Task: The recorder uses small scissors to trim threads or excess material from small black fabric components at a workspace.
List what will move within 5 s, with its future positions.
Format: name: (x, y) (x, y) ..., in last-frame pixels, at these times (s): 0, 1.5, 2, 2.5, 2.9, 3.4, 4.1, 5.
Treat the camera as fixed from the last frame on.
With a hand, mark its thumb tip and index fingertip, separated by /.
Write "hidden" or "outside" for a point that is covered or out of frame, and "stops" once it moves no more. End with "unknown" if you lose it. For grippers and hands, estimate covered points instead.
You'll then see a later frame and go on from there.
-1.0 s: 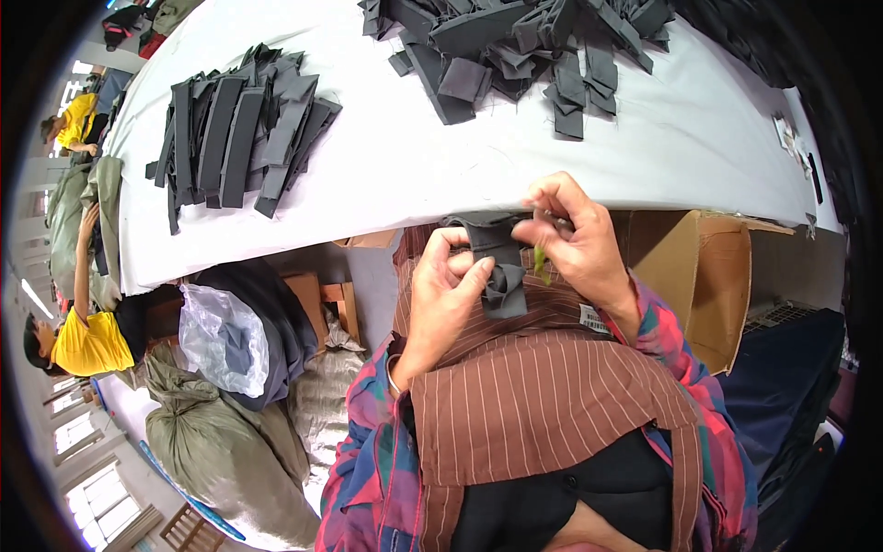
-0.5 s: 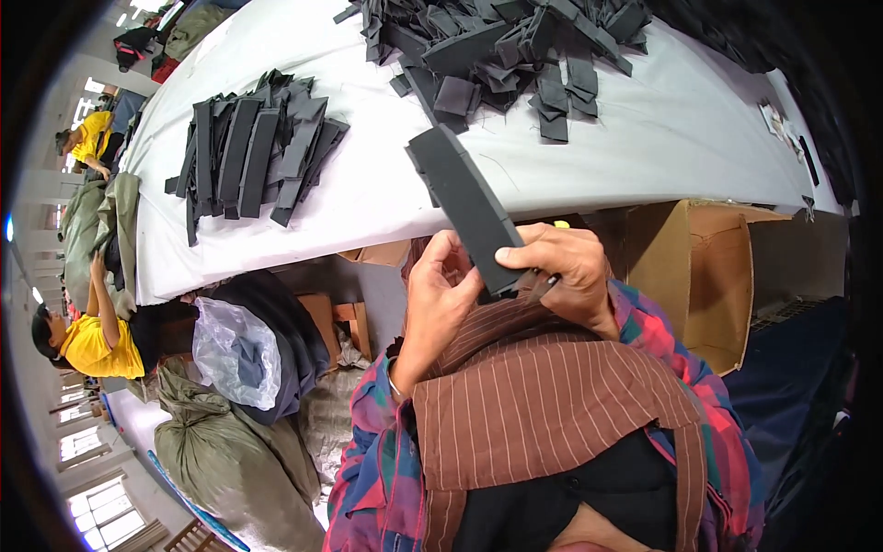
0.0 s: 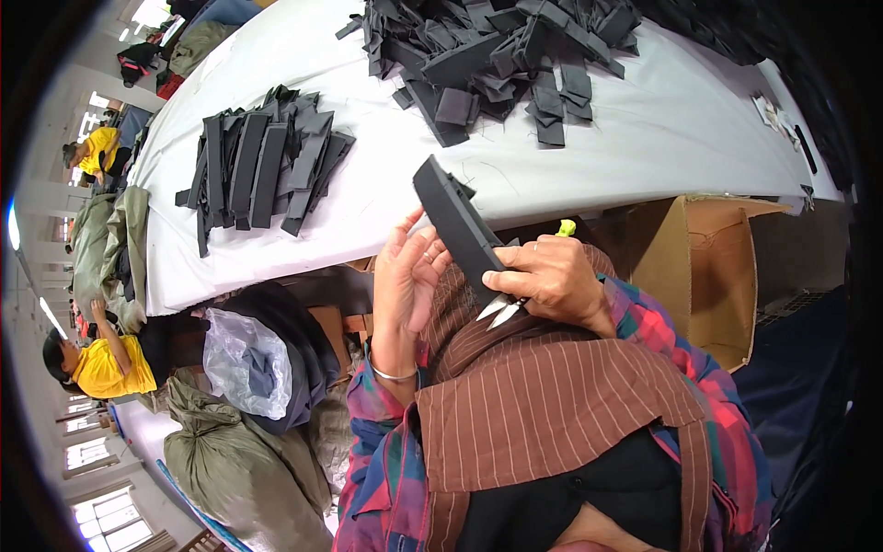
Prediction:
black fabric strip: (462, 228) (431, 189) (434, 191) (437, 198) (436, 198) (437, 195) (471, 225) (484, 239)
small thread snips with yellow-green end: (513, 299) (508, 194) (509, 199) (502, 202) (497, 205) (491, 208) (497, 190) (491, 174)
left hand: (425, 229)/(421, 205) (443, 205)/(398, 174) (447, 206)/(404, 176) (452, 213)/(409, 181) (460, 216)/(416, 180) (431, 190)/(404, 167) (457, 208)/(441, 184) (477, 221)/(455, 187)
right hand: (512, 285)/(493, 282) (499, 199)/(504, 190) (503, 204)/(504, 194) (481, 208)/(479, 193) (476, 207)/(481, 201) (498, 208)/(495, 199) (499, 197)/(492, 181) (488, 185)/(491, 172)

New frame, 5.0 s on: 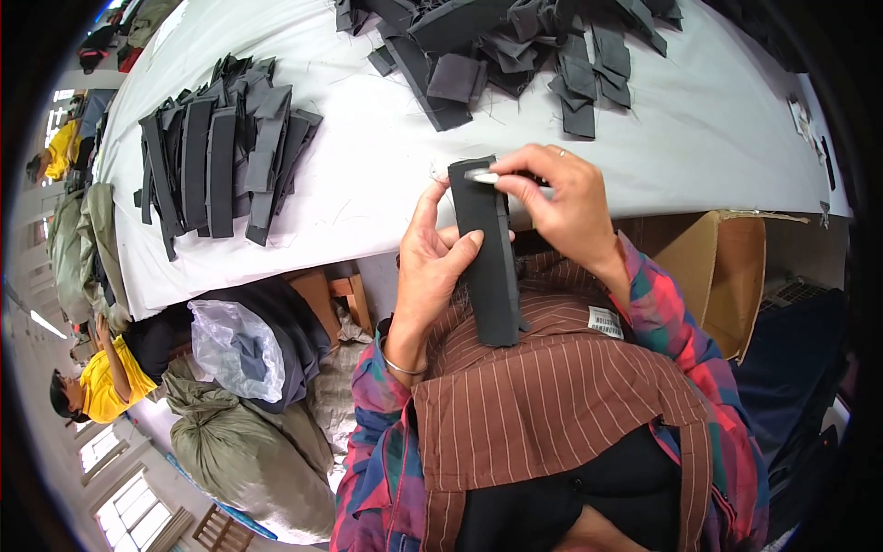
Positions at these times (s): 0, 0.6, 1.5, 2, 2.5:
black fabric strip: (488, 253) (496, 261) (496, 268) stops
small thread snips with yellow-green end: (502, 177) (492, 181) (526, 276) (518, 310) (504, 302)
left hand: (482, 234)/(452, 179) (485, 242)/(462, 201) (458, 250)/(472, 234) (481, 264)/(469, 233) (483, 269)/(477, 238)
right hand: (498, 192)/(503, 174) (491, 189)/(494, 172) (533, 262)/(514, 257) (523, 303)/(508, 297) (507, 300)/(494, 292)

